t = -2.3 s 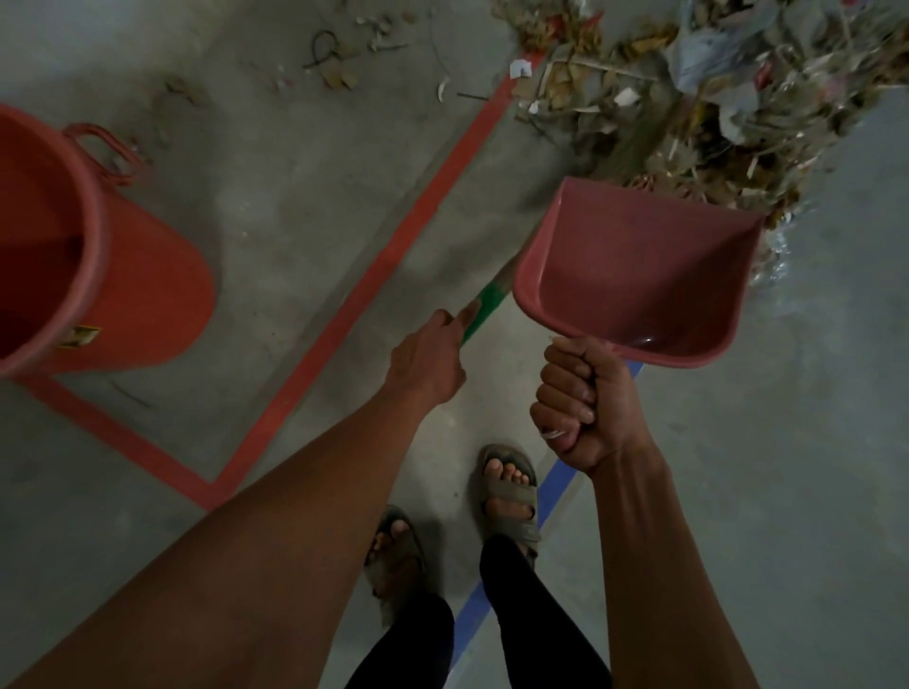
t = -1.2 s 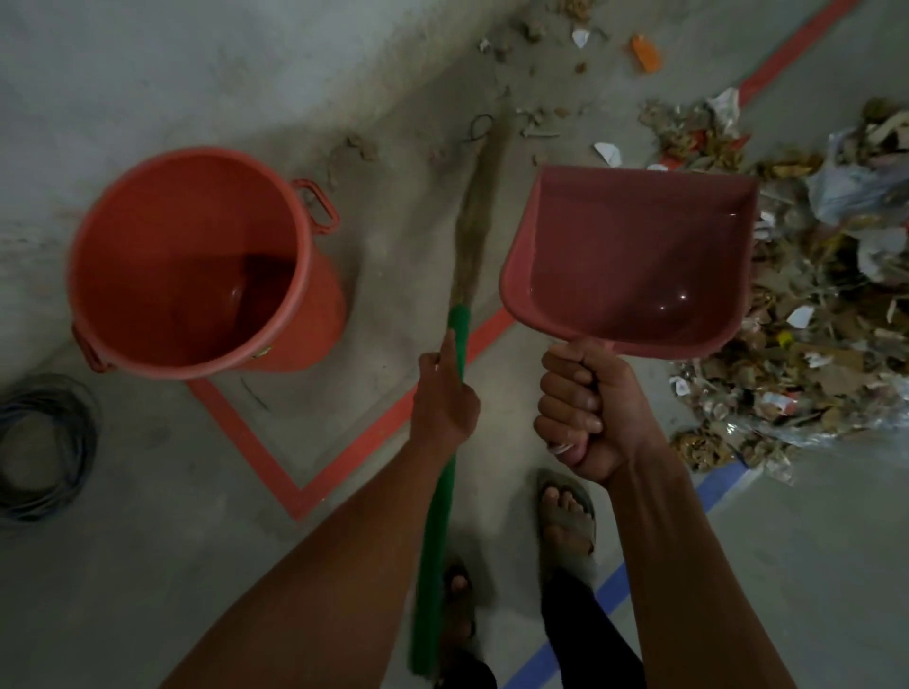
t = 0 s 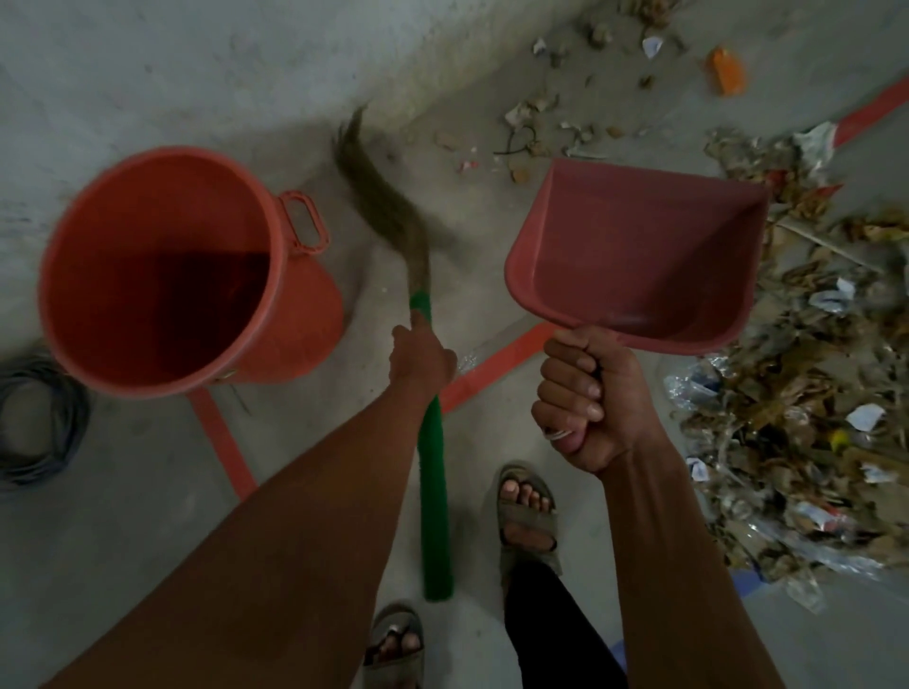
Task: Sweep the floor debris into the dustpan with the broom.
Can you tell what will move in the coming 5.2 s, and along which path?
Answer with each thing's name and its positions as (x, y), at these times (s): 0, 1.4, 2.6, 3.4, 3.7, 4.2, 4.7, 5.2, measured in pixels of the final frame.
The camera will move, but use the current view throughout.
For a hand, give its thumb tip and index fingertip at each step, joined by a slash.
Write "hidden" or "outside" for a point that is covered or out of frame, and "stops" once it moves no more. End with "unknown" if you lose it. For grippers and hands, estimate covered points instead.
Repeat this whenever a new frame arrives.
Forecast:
grass broom with green handle: (420, 308) (439, 246) (624, 273) (633, 231) (595, 160) (475, 114) (535, 138) (473, 126)
pink-red plastic dustpan: (639, 259) (736, 263) outside outside (887, 226) (766, 140) (755, 129) (743, 111)
pile of cardboard, paper and plastic scraps: (824, 384) (824, 384) outside outside outside outside outside (901, 370)
left hand: (439, 353)/(414, 312) (441, 290)/(429, 249) (584, 303)/(606, 270) (579, 269)/(611, 221) (550, 194)/(570, 151) (471, 145)/(462, 123) (490, 168)/(516, 131) (462, 148)/(458, 132)
right hand: (555, 338)/(588, 365) (631, 325)/(662, 356) (795, 354)/(828, 390) (801, 329)/(828, 363) (744, 271)/(769, 304) (653, 208)/(677, 233) (632, 195)/(655, 225) (623, 170)/(641, 198)

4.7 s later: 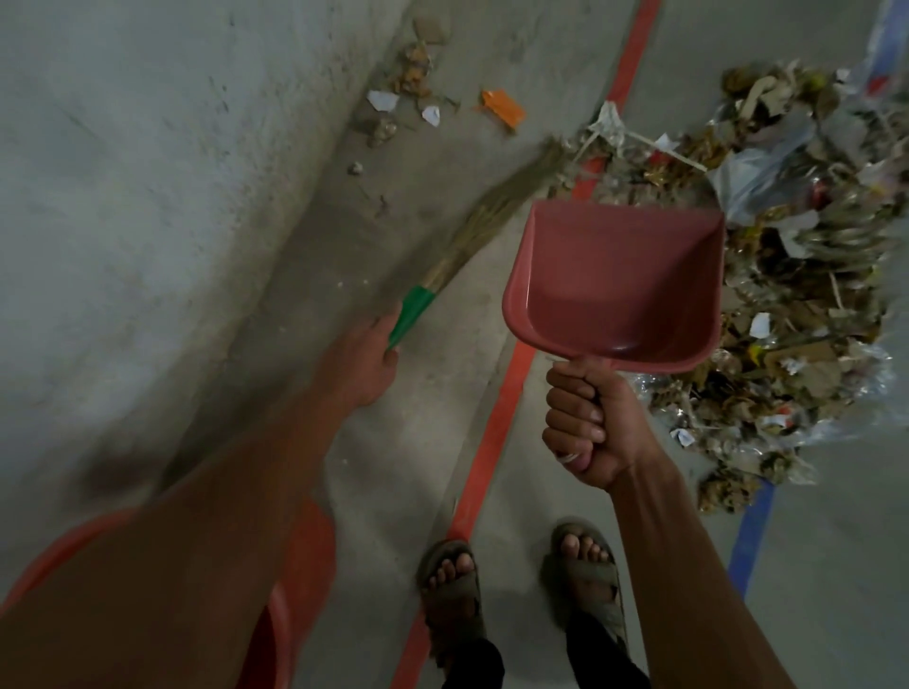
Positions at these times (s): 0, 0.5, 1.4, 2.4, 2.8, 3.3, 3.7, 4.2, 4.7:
grass broom with green handle: (415, 303) (346, 307) (388, 118) (382, 137) (401, 183) (350, 179) (441, 248) (354, 322) (384, 348)
pink-red plastic dustpan: (618, 287) (602, 280) (655, 122) (632, 100) (634, 100) (629, 115) (616, 136) (614, 195) (638, 275)
left hand: (394, 351)/(394, 305) (351, 334)/(335, 317) (380, 159)/(365, 124) (364, 180)/(357, 139) (382, 213)/(387, 188) (347, 222)/(328, 186) (409, 271)/(420, 244) (356, 357)/(339, 340) (381, 408)/(357, 351)
right hand: (555, 372)/(592, 394) (537, 359)/(569, 383) (586, 195)/(615, 213) (573, 170)/(600, 184) (574, 171)/(601, 188) (567, 187)/(595, 206) (554, 209)/(583, 228) (547, 273)/(576, 294) (561, 362)/(602, 389)

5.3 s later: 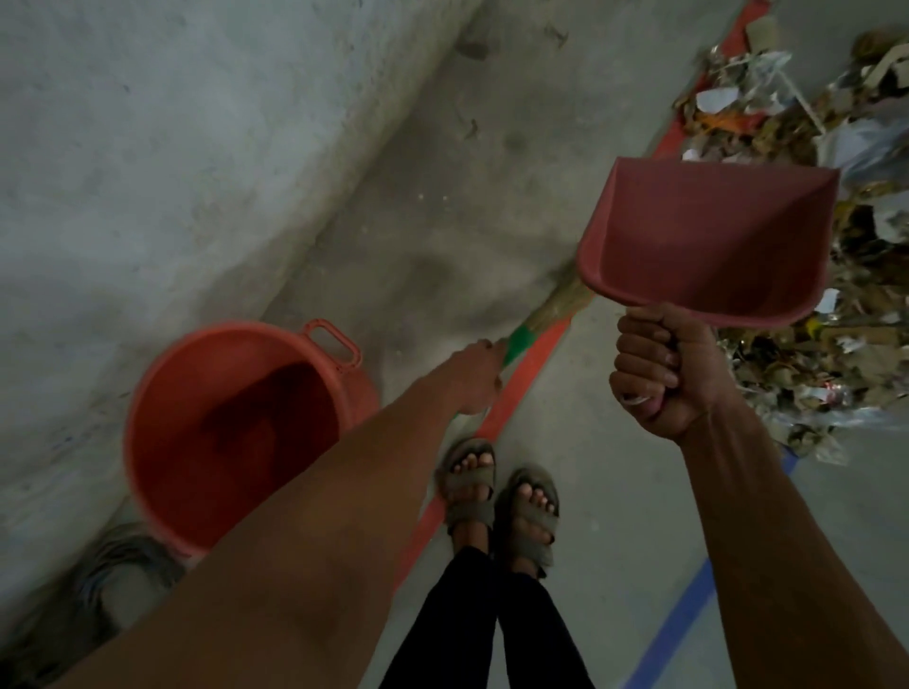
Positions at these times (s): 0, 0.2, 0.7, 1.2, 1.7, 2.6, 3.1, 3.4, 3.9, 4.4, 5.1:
grass broom with green handle: (518, 341) (491, 321) (495, 365) (468, 245) (545, 186) (660, 106) outside outside outside outside outside
pink-red plastic dustpan: (710, 244) (704, 252) (740, 246) (783, 200) (755, 140) outside outside outside outside outside outside
pile of cardboard, paper and plastic scraps: (838, 241) (838, 241) (838, 241) (838, 241) (838, 241) (894, 184) (908, 152) (900, 156) (900, 156) outside outside
orange scrap: (730, 124) (730, 124) (730, 124) (730, 124) (730, 124) (730, 124) (749, 104) (748, 112) (746, 124) (745, 135) (745, 135)
left hand: (494, 379)/(498, 339) (486, 373)/(473, 326) (481, 407)/(481, 368) (485, 289)/(456, 250) (521, 228)/(525, 185) (642, 128)/(649, 111) (645, 19)/outside outside outside outside outside
right hand: (626, 316)/(664, 338) (625, 333)/(663, 355) (653, 312)/(691, 332) (678, 272)/(715, 290) (661, 209)/(692, 228) (785, 44)/(808, 58) outside/(829, 11) outside outside outside outside

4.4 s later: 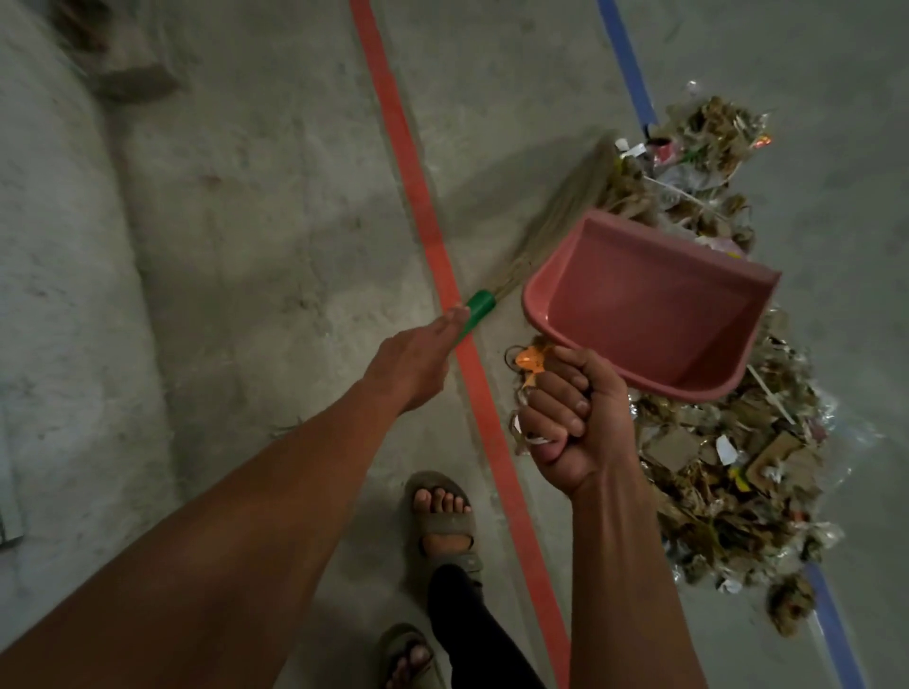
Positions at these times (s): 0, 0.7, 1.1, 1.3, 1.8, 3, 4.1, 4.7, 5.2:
grass broom with green handle: (477, 305) (358, 279) (494, 269) (519, 263) (571, 304) outside outside (831, 634) (842, 644)
pink-red plastic dustpan: (648, 307) (657, 307) (704, 308) (722, 310) (861, 457) outside outside outside outside
pile of cardboard, paper and plastic scraps: (696, 362) (681, 364) (711, 343) (749, 331) (865, 390) outside outside outside outside
left hand: (434, 355)/(464, 305) (358, 318)/(347, 277) (456, 310)/(479, 264) (473, 306)/(501, 257) (530, 353)/(554, 297) outside/(780, 678) outside (828, 661)/(821, 609) (833, 673)/(830, 616)
right hand: (553, 353)/(586, 387) (561, 346)/(589, 381) (601, 339)/(627, 373) (615, 337)/(638, 375) (710, 456)/(733, 508) outside outside outside outside

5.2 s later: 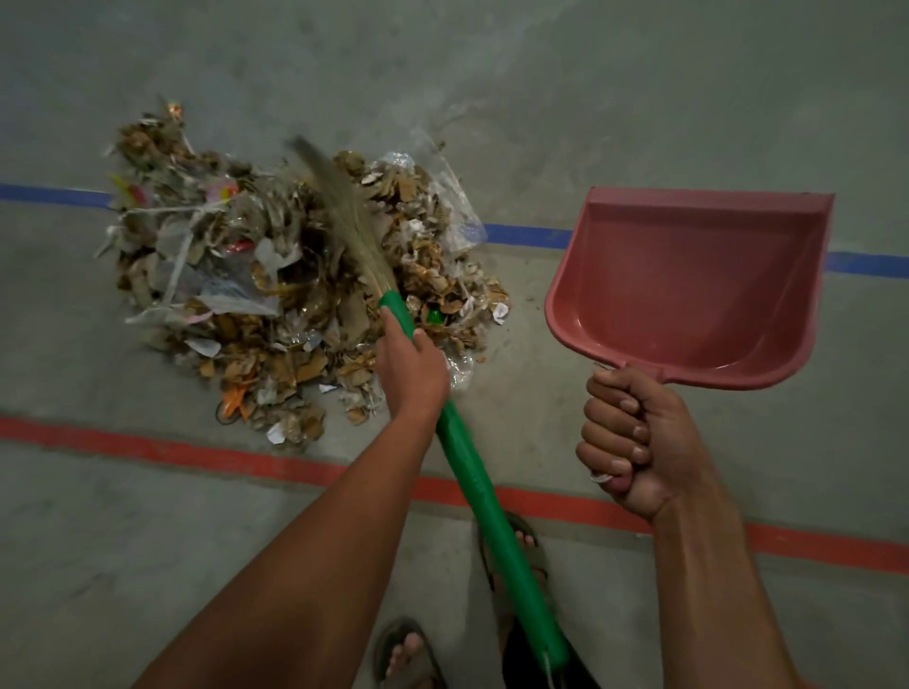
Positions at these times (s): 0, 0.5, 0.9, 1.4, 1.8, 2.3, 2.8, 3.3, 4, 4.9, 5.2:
grass broom with green handle: (396, 310) (482, 420) (376, 379) (409, 410) (383, 451) (284, 383) (217, 336) (106, 291) outside (91, 217) (101, 228)
pink-red plastic dustpan: (692, 288) (692, 316) (670, 311) (649, 318) (615, 318) (519, 269) (372, 213) (178, 212) (44, 148) (114, 142) (130, 171)
pile of cardboard, paper and plastic scraps: (298, 277) (289, 305) (265, 294) (265, 303) (279, 293) (285, 276) (288, 274) (288, 274) (288, 274) (235, 258) (191, 257)
left hand: (411, 330)/(377, 307) (480, 443)/(476, 407) (382, 410)/(363, 373) (407, 448)/(396, 399) (376, 480)/(375, 438) (288, 413)/(270, 376) (217, 362)/(197, 339) (99, 316)/(92, 290) (3, 219)/outside (65, 238)/(80, 207) (80, 259)/(87, 220)
right hand: (595, 377)/(637, 405) (597, 402)/(638, 431) (577, 400)/(619, 429) (561, 408)/(602, 436) (537, 408)/(576, 432) (460, 373)/(498, 390) (341, 319)/(374, 330) (164, 307)/(180, 316) (35, 222)/(70, 232) (107, 211)/(120, 217) (111, 242)/(138, 252)

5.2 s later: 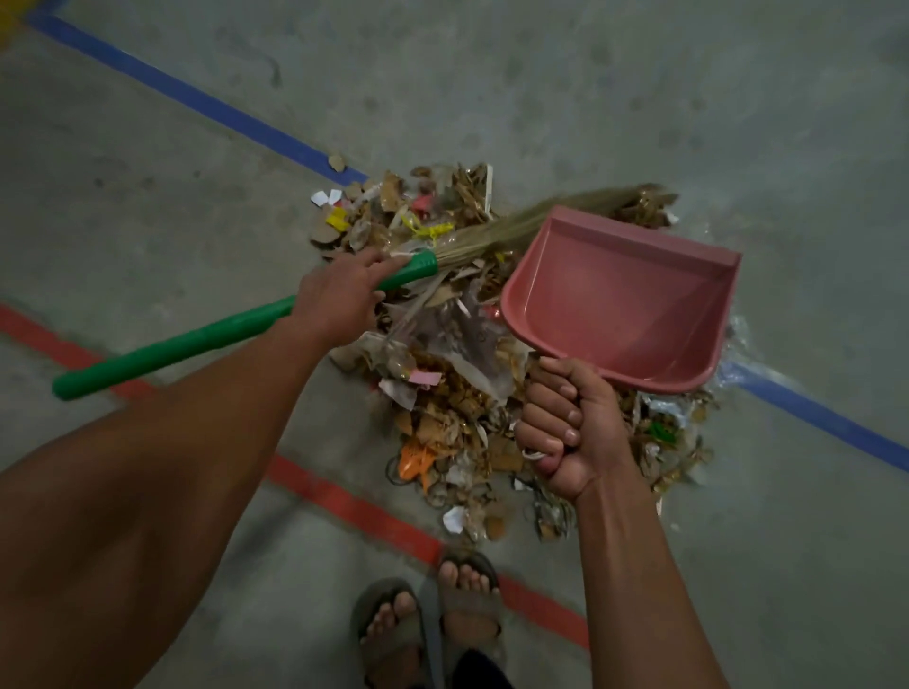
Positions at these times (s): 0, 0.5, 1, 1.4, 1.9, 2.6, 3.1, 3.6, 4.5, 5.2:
grass broom with green handle: (416, 267) (346, 278) (298, 287) (339, 300) (325, 314) (292, 401) (276, 391) (246, 438) (272, 456) (389, 529)
pink-red plastic dustpan: (623, 301) (596, 310) (582, 286) (564, 305) (537, 339) (533, 374) (522, 392) (501, 420) (618, 516) (743, 627)
pile of cardboard, paper and plastic scraps: (518, 348) (518, 351) (518, 351) (521, 347) (501, 370) (503, 376) (489, 403) (480, 419) (513, 403) (620, 468)
left hand: (376, 294)/(405, 252) (320, 322)/(329, 272) (298, 314)/(281, 305) (308, 325)/(323, 287) (296, 370)/(310, 315) (278, 446)/(276, 401) (257, 455)/(253, 396) (251, 474)/(231, 439) (279, 489)/(254, 452) (401, 564)/(370, 514)
right hand: (539, 365)/(573, 395) (510, 389)/(548, 418) (512, 363)/(551, 386) (495, 384)/(531, 410) (463, 424)/(500, 452) (462, 464)/(503, 488) (451, 483)/(492, 514) (429, 511)/(470, 545) (529, 614)/(572, 663) outside

